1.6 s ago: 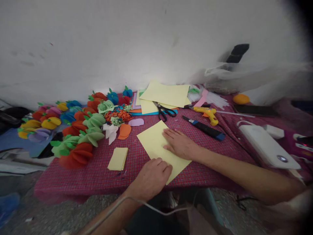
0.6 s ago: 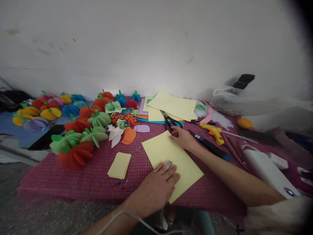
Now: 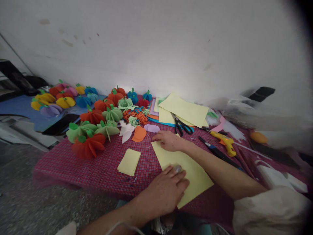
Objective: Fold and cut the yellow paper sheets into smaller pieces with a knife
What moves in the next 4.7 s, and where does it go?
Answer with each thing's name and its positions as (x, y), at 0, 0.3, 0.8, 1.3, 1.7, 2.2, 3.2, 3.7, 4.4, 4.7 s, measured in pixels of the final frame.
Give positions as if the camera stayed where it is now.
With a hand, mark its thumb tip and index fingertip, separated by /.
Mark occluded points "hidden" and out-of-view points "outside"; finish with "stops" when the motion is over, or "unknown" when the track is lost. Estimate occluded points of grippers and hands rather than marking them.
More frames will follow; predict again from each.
left hand: (187, 194)/(191, 183) (186, 193)/(190, 183) (186, 194)/(190, 183) (186, 194)/(189, 185) (184, 193)/(188, 185) (185, 193)/(189, 186) (184, 192)/(193, 185) (180, 190)/(192, 184) (185, 191)/(192, 183) (181, 189)/(192, 183)
right hand: (163, 143)/(153, 141) (162, 144)/(154, 142) (162, 145)/(155, 143) (152, 147)/(156, 144) (154, 145)/(157, 142) (152, 147)/(159, 144) (172, 143)/(170, 143) (184, 129)/(187, 126) (170, 156)/(166, 143) (172, 151)/(173, 138)

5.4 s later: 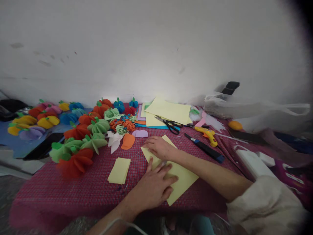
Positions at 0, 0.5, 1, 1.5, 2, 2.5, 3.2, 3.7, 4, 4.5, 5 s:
left hand: (173, 189)/(180, 180) (172, 189)/(179, 180) (172, 190)/(179, 180) (172, 190)/(178, 180) (172, 189)/(179, 180) (172, 188)/(179, 180) (174, 190)/(179, 181) (174, 189)/(179, 180) (174, 188)/(180, 179) (165, 176)/(169, 174) (156, 164)/(156, 159)
right hand: (149, 149)/(143, 148) (148, 146)/(141, 148) (144, 147)/(143, 148) (143, 147)/(144, 148) (144, 146)/(144, 147) (143, 147)/(143, 144) (151, 154)/(147, 155) (154, 157)/(147, 152) (154, 160)/(147, 151) (155, 160)/(147, 152) (155, 160)/(149, 149)

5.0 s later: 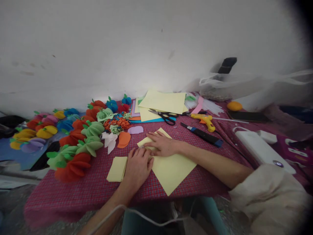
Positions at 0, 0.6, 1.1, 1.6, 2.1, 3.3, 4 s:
left hand: (152, 158)/(152, 153) (151, 158)/(152, 151) (151, 158)/(153, 152) (150, 158)/(152, 151) (152, 158)/(152, 151) (182, 193)/(184, 168) (183, 199)/(184, 169)
right hand: (151, 154)/(144, 145) (154, 151)/(154, 136) (160, 141)/(161, 128) (159, 144)/(157, 132) (165, 167)/(161, 147) (206, 171)/(194, 157) (203, 179)/(193, 161)

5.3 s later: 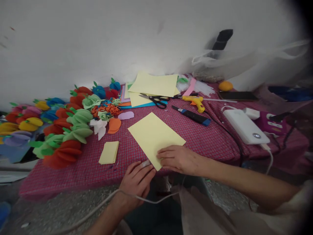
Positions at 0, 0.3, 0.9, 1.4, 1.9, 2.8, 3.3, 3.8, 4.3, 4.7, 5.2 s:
left hand: (148, 181)/(157, 172) (148, 181)/(157, 172) (148, 182)/(158, 172) (148, 183)/(158, 172) (152, 180)/(160, 168) (156, 176)/(163, 165) (157, 165)/(157, 167) (156, 165)/(156, 167) (157, 165)/(154, 168) (157, 165)/(155, 168) (157, 138)/(161, 130)

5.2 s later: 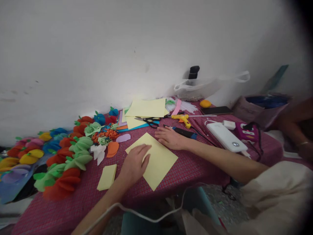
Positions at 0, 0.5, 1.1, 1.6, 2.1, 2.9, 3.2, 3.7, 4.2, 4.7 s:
black and blue utility knife: (182, 132) (182, 132) (182, 132) (182, 132) (182, 132) (182, 132) (182, 132) (182, 132) (180, 133) (185, 138)
left hand: (151, 157)/(154, 149) (160, 150)/(158, 138) (161, 153)/(160, 139) (172, 151)/(161, 136) (166, 147)/(159, 134) (157, 142)/(152, 132) (157, 144)/(150, 134) (160, 140)/(148, 131) (170, 175)/(170, 156) (159, 189)/(162, 170)
right hand: (159, 140)/(154, 137) (165, 148)/(158, 143) (188, 171)/(177, 158) (188, 176)/(177, 158) (182, 174)/(171, 157) (178, 171)/(168, 154) (168, 165)/(161, 148) (187, 188)/(174, 160) (185, 142)/(179, 131) (190, 143)/(184, 135)

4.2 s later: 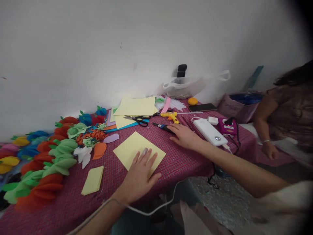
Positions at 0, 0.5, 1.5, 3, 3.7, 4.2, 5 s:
black and blue utility knife: (169, 130) (173, 135) (178, 170) (184, 160) (180, 157) (184, 164) (182, 170)
left hand: (157, 172)/(157, 153) (146, 187)/(149, 168) (139, 177)/(141, 173) (166, 168)/(160, 147) (165, 168)/(160, 147) (163, 173)/(161, 149) (160, 170)/(160, 151)
right hand: (172, 139)/(167, 128) (177, 140)/(171, 132) (183, 175)/(169, 163) (188, 162)/(173, 153) (184, 159)/(171, 151) (188, 166)/(174, 155) (187, 173)/(172, 161)

